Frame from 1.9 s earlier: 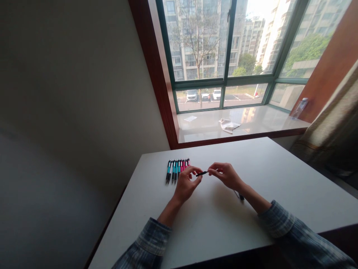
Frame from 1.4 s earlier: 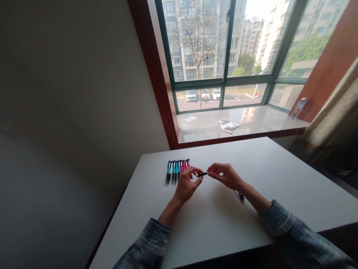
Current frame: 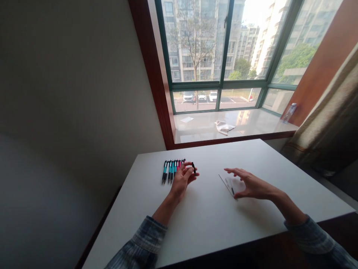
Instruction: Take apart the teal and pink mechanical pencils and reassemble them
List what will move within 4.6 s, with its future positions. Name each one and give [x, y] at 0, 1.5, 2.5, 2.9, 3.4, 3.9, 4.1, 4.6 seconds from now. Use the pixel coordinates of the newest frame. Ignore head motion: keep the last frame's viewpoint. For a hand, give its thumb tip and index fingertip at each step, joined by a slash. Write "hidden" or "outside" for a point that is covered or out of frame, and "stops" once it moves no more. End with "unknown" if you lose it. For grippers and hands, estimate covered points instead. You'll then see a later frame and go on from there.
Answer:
black pen grip section: [194, 167] [197, 172] [199, 172] [201, 172] [191, 164] [194, 170] [196, 172] [196, 173]
white and black pen barrel: [230, 187] [199, 184] [199, 186] [200, 186] [195, 177] [193, 186] [194, 187] [192, 189]
thin pen refill: [225, 185] [225, 185] [225, 185] [225, 185] [224, 181] [217, 177] [212, 164] [194, 170]
left hand: [195, 168]/[193, 165] [202, 177]/[201, 173] [203, 177]/[200, 173] [204, 177]/[202, 173] [196, 169]/[192, 165] [199, 174]/[196, 170] [201, 176]/[198, 172] [202, 178]/[199, 173]
right hand: [234, 196]/[224, 170] [228, 185]/[229, 185] [206, 169]/[204, 164] [205, 174]/[202, 164] [227, 185]/[228, 187] [224, 179]/[222, 175] [212, 169]/[212, 165] [198, 172]/[199, 173]

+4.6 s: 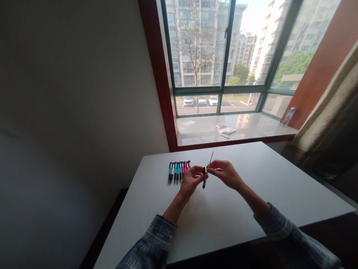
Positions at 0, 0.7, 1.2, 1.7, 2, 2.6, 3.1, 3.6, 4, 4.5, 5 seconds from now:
black pen grip section: [204, 171] [202, 169] [206, 172] [209, 173] [210, 173] [210, 172] [211, 172] [221, 157] [217, 163] stops
white and black pen barrel: [204, 183] [206, 178] [207, 187] [208, 188] [209, 188] [209, 187] [209, 186] [202, 177] [194, 171] stops
thin pen refill: [210, 162] [204, 166] [213, 168] [216, 164] [218, 164] [219, 163] [219, 162] [211, 158] [208, 160] [211, 161] [211, 162]
left hand: [210, 176]/[206, 171] [208, 174]/[203, 167] [212, 176]/[207, 171] [215, 178]/[210, 172] [216, 178]/[211, 172] [215, 178]/[211, 171] [216, 177]/[211, 169] [206, 170]/[204, 169] [198, 169]/[199, 168] [200, 171]/[202, 171] [200, 171]/[202, 171]
right hand: [207, 170]/[207, 171] [229, 178]/[225, 177] [219, 160]/[218, 155] [219, 159]/[219, 153] [218, 159]/[218, 153] [217, 163]/[216, 157] [213, 173]/[209, 166] [222, 155]/[222, 153] [218, 163]/[217, 158] stops

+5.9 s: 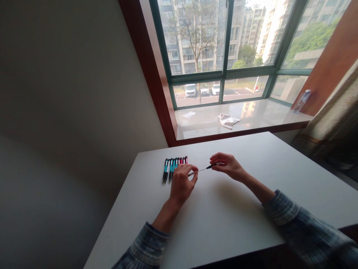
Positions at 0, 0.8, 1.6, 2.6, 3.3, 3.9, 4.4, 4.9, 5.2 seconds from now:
left hand: [196, 173]/[198, 173] [202, 175]/[205, 168] [200, 174]/[203, 167] [201, 174]/[204, 167] [201, 174]/[206, 171] [201, 175]/[205, 165] stops
right hand: [212, 169]/[211, 161] [209, 173]/[208, 166] [210, 171]/[208, 167] [209, 169]/[212, 175] [210, 172]/[210, 171] [209, 173]/[210, 173] stops

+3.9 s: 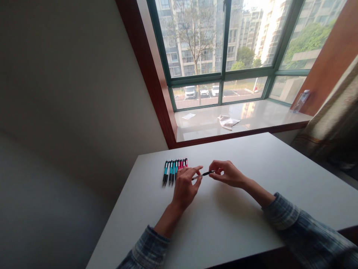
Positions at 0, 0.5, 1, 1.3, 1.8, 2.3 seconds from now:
white and black pen barrel: [197, 177] [197, 178] [198, 178] [197, 177] [197, 178] [199, 170]
left hand: [201, 177]/[205, 167] [202, 177]/[204, 166] [202, 177]/[204, 165] [202, 177]/[204, 165] [202, 177]/[203, 162] [194, 169]/[190, 154]
right hand: [209, 175]/[210, 175] [209, 174]/[210, 175] [210, 173]/[212, 175] [211, 172]/[212, 176] [209, 173]/[212, 177] [210, 167]/[212, 174]

